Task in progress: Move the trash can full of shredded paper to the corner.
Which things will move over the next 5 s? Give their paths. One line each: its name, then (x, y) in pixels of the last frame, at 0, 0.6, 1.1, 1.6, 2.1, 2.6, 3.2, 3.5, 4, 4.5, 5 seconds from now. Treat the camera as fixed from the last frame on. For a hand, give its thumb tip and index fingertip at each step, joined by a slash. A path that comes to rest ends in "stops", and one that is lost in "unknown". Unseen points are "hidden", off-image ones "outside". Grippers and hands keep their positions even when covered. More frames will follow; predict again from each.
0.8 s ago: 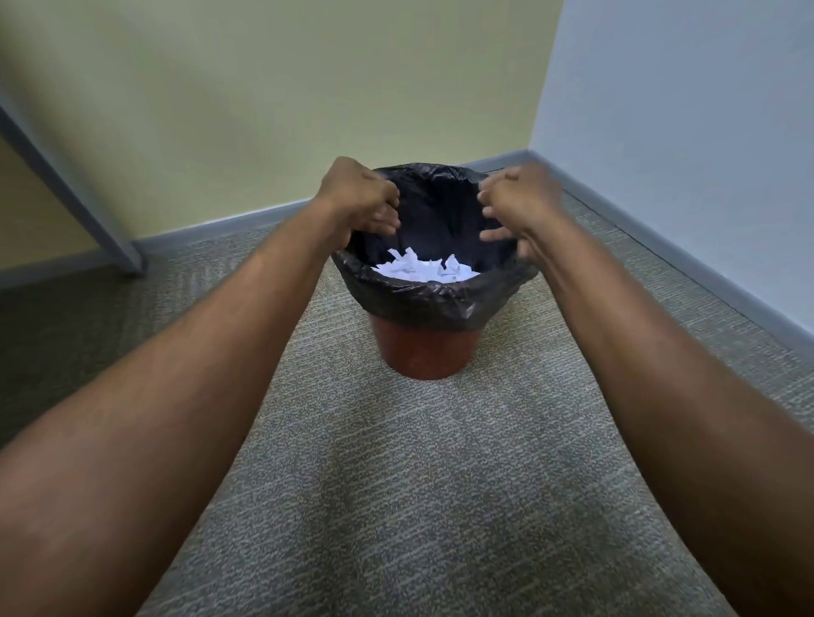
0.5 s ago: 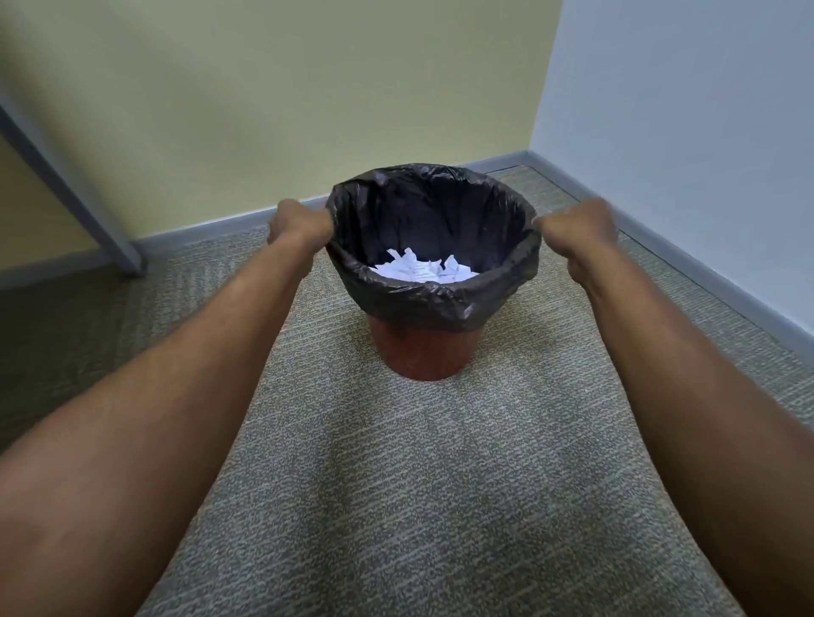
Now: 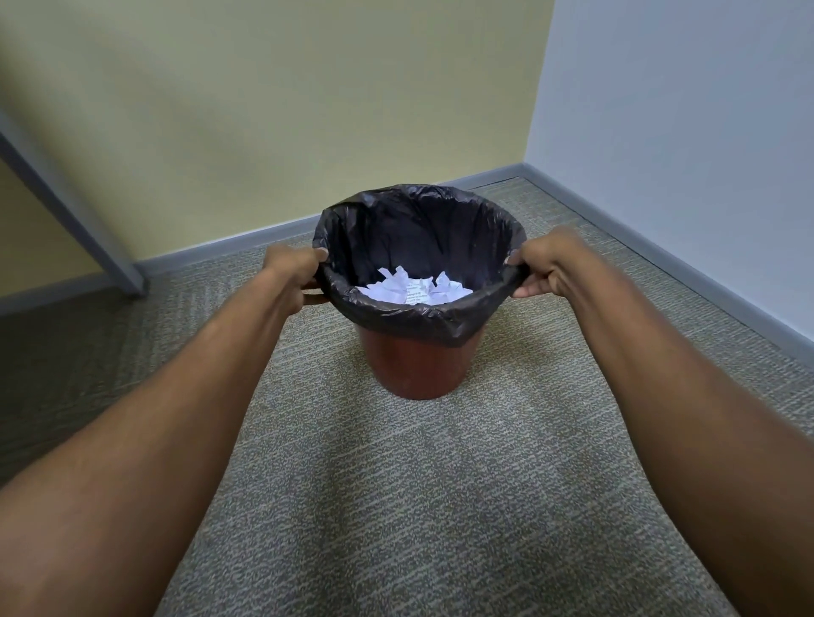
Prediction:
red trash can with black liner and shredded paper: (418, 286) (446, 86) hidden hidden outside outside (528, 97) (530, 113) (529, 121) (527, 139) (528, 141)
left hand: (325, 255)/(327, 260) (268, 58)/(270, 80) unknown
right hand: (509, 264)/(511, 272) (621, 54)/(640, 73) unknown

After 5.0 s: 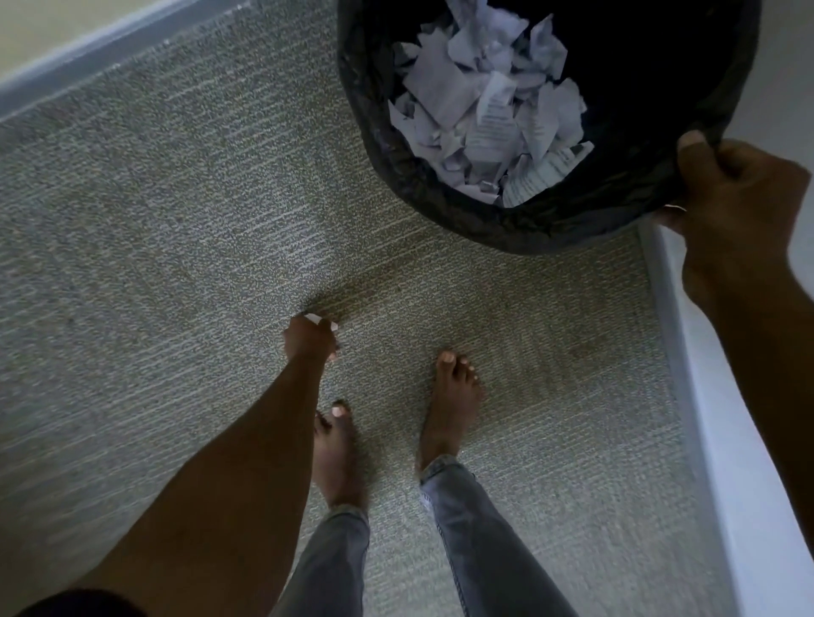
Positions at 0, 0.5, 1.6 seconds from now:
red trash can with black liner and shredded paper: (534, 89) (537, 98) (613, 6)
left hand: (330, 322)/(328, 329) (329, 320)/(325, 329) (552, 7)/outside
right hand: (685, 133)/(658, 160) (683, 131)/(652, 187) (662, 52)/outside

